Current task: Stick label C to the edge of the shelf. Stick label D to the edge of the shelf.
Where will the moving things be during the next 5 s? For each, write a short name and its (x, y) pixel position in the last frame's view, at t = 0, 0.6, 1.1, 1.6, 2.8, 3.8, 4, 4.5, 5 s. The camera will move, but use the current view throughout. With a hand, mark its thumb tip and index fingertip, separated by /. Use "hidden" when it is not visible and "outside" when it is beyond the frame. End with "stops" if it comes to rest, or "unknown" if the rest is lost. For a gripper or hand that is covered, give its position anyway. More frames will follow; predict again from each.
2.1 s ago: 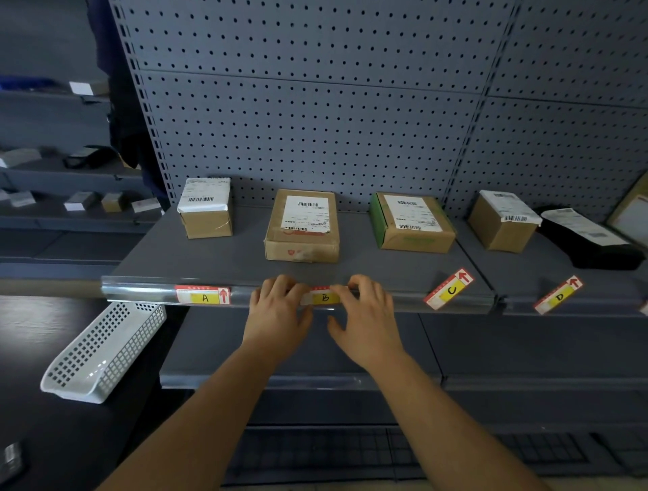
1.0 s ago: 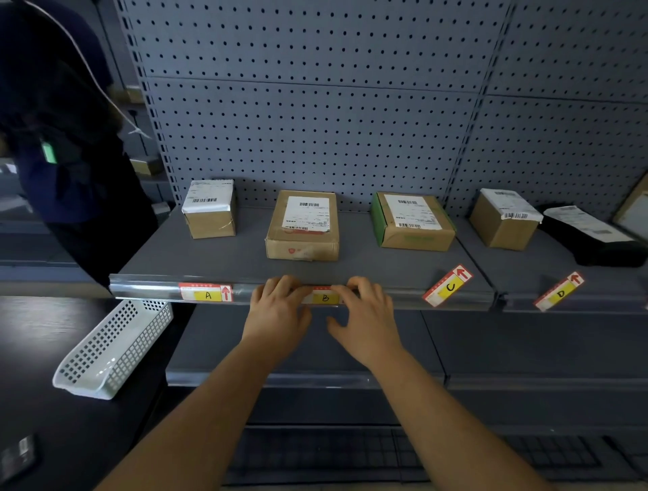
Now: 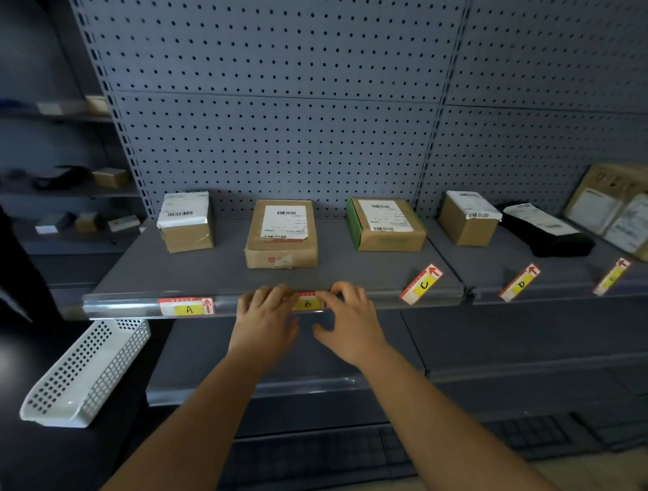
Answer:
red and yellow label C: (421, 284) (421, 284) (426, 287) (431, 296) stops
left hand: (295, 321)/(295, 297) (383, 317)/(369, 301) (410, 306)/(402, 289) (421, 310)/(415, 292) (430, 307)/(423, 288) (519, 305)/(511, 288) (528, 301)/(511, 290) (526, 299)/(514, 288) (528, 298)/(519, 285)
right hand: (312, 324)/(317, 294) (436, 308)/(428, 288) (442, 292)/(439, 264) (452, 314)/(450, 285) (455, 318)/(453, 286) (561, 293)/(551, 266) (547, 295)/(533, 263) (545, 302)/(538, 265) (553, 311)/(545, 278)

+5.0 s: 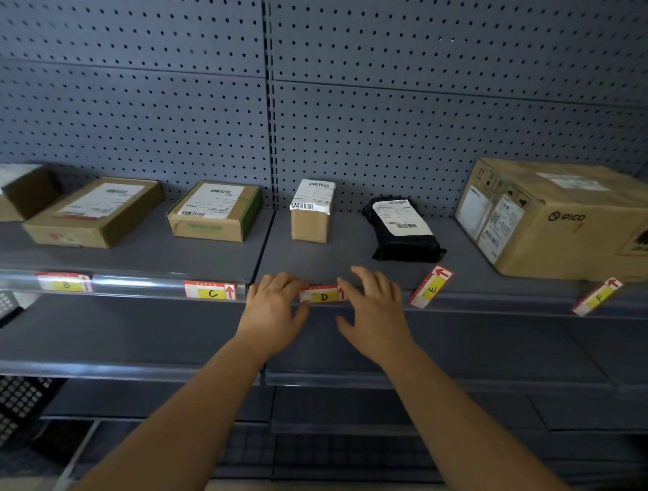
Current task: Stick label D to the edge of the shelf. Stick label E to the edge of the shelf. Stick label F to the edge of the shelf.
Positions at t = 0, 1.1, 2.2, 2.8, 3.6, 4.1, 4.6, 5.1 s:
red and yellow label E: (431, 286) (431, 286) (429, 286) (437, 300) (433, 303) (441, 304) stops
left hand: (305, 301)/(305, 285) (306, 314)/(308, 289) (411, 306)/(406, 289) (423, 311)/(420, 293) (429, 313)/(427, 294) (442, 319)/(436, 291) (529, 408)/(506, 372) (600, 378)/(580, 351)
right hand: (338, 317)/(342, 280) (340, 327)/(350, 290) (451, 286)/(448, 257) (464, 318)/(467, 290) (457, 326)/(457, 296) (465, 328)/(464, 297) (581, 424)/(565, 384) outside/(634, 351)

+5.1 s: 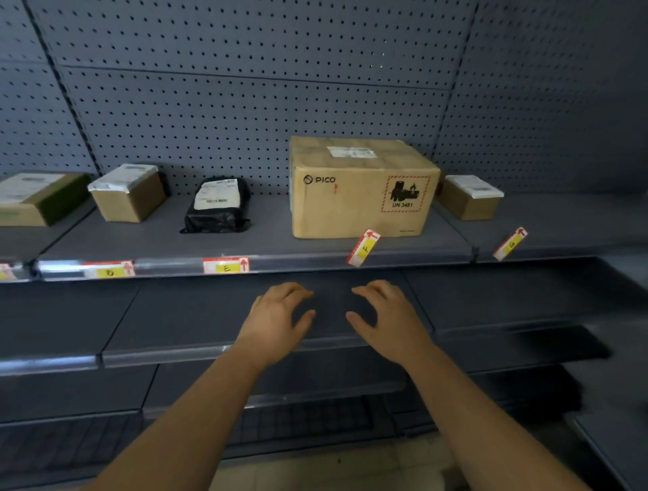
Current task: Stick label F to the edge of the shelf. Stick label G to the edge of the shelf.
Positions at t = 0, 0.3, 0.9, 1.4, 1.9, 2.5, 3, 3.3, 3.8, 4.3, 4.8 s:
red and yellow label F: (363, 247) (363, 247) (364, 251) (371, 259) stops
left hand: (311, 311)/(309, 292) (341, 283)/(336, 268) (348, 263)/(345, 249) (359, 267)/(355, 250) (364, 268)/(360, 250) (363, 272)/(360, 253) (409, 326)/(400, 304) (452, 329)/(446, 306) (504, 272)/(496, 258) (505, 260)/(497, 245) (510, 256)/(502, 242)
right hand: (349, 312)/(354, 287) (380, 269)/(380, 248) (373, 256)/(371, 230) (388, 274)/(388, 248) (386, 278)/(386, 252) (383, 281)/(385, 252) (445, 329)/(442, 306) (501, 335)/(497, 310) (539, 268)/(539, 249) (530, 248)/(529, 223) (527, 262)/(533, 237)

